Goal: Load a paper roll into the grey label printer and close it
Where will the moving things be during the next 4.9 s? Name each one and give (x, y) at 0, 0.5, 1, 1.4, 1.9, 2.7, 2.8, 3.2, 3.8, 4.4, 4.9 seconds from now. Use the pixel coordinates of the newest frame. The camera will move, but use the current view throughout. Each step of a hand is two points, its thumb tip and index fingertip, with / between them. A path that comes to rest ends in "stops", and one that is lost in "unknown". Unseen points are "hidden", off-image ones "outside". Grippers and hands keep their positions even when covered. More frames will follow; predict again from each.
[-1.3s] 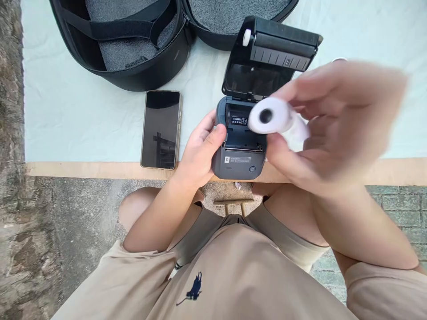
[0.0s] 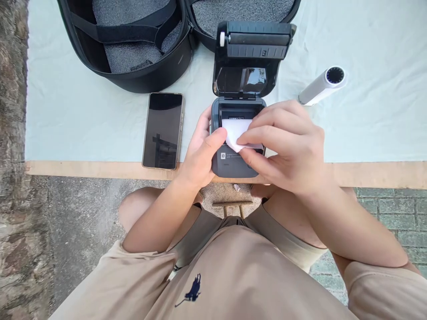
grey label printer: (238, 135) (235, 133) (235, 134) (240, 137) (239, 134) (240, 140) (240, 138) (241, 137) (238, 137) (245, 139) (247, 141)
white paper roll: (237, 132) (236, 134) (236, 136) (242, 142) (240, 155) (238, 173) (239, 171) (241, 167) (234, 166) (246, 140) (249, 145)
left hand: (225, 123)/(227, 108) (236, 144)/(225, 110) (236, 146)/(226, 109) (241, 157)/(225, 106) (241, 160)/(221, 109) (232, 136)/(222, 105) (224, 126)/(223, 105) (201, 111)/(223, 101) (199, 111)/(218, 100) (224, 123)/(234, 102) (232, 127)/(236, 103)
right hand: (241, 145)/(240, 146) (245, 138)/(249, 122) (245, 143)/(253, 107) (270, 118)/(289, 52) unknown

